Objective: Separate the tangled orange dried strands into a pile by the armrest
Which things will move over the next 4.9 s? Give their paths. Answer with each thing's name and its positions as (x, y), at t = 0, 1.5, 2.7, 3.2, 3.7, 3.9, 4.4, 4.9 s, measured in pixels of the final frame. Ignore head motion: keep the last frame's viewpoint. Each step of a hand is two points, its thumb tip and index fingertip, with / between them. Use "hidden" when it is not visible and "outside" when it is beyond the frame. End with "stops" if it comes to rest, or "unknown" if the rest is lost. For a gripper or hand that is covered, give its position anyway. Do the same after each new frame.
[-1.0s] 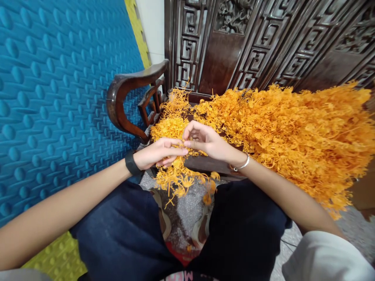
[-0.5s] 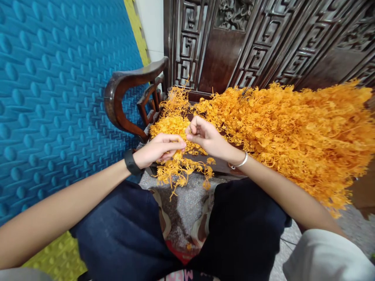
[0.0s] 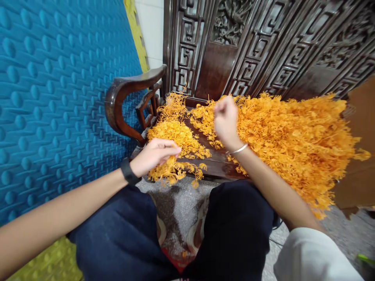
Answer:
tangled bunch of orange dried strands: (175, 168) (167, 164) (168, 160) (170, 174) (176, 171) (169, 185) (170, 177) (171, 156)
left hand: (182, 147)/(176, 156) (174, 143)/(174, 144) (174, 144)/(166, 137) (184, 148)/(184, 145) (184, 144)/(177, 156) (188, 154)/(178, 166) (188, 162)/(185, 163) (179, 149)/(177, 136)
right hand: (212, 114)/(217, 115) (167, 161)/(171, 154) (178, 150)/(178, 146) (177, 149)/(181, 148) (182, 131)/(187, 132) (216, 110)/(219, 114) (201, 147)/(202, 146) (188, 141)/(189, 142)

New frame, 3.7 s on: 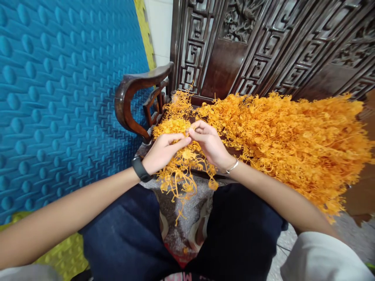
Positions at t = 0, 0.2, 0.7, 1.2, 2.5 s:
tangled bunch of orange dried strands: (182, 168) (176, 181) (176, 174) (177, 154) (188, 167)
left hand: (192, 142)/(184, 154) (195, 151)/(185, 164) (194, 159)/(191, 161) (185, 146)/(184, 134) (194, 145)/(179, 154)
right hand: (189, 129)/(194, 130) (223, 108)/(227, 112) (206, 145)/(207, 145) (194, 139)/(196, 140) (189, 138)/(193, 139)

